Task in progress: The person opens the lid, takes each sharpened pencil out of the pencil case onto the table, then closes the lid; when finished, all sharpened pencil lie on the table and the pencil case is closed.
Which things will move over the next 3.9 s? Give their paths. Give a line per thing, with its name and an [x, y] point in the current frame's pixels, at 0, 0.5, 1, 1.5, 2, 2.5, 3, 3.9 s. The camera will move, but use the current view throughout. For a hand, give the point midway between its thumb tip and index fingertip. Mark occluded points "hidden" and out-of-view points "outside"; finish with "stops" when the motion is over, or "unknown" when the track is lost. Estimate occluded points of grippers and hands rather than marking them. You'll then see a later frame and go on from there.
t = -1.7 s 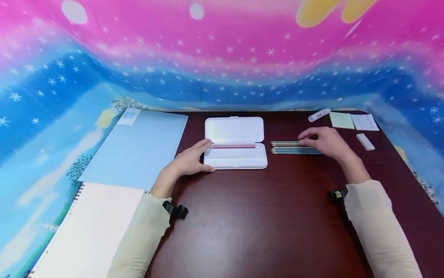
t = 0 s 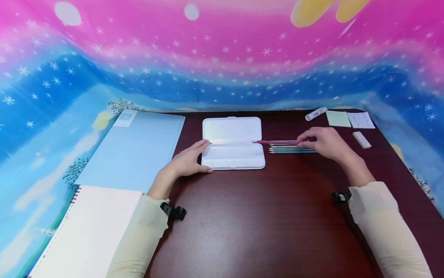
red pencil: [279, 142] [294, 151] [295, 154] stops
white plastic pencil case: [232, 144] [232, 144] [232, 144] [232, 144] [232, 144] [233, 144] [233, 144] [232, 155]
right hand: [295, 144] [310, 151] [313, 153] [310, 150] [289, 137] [268, 123] [257, 121] [252, 150]

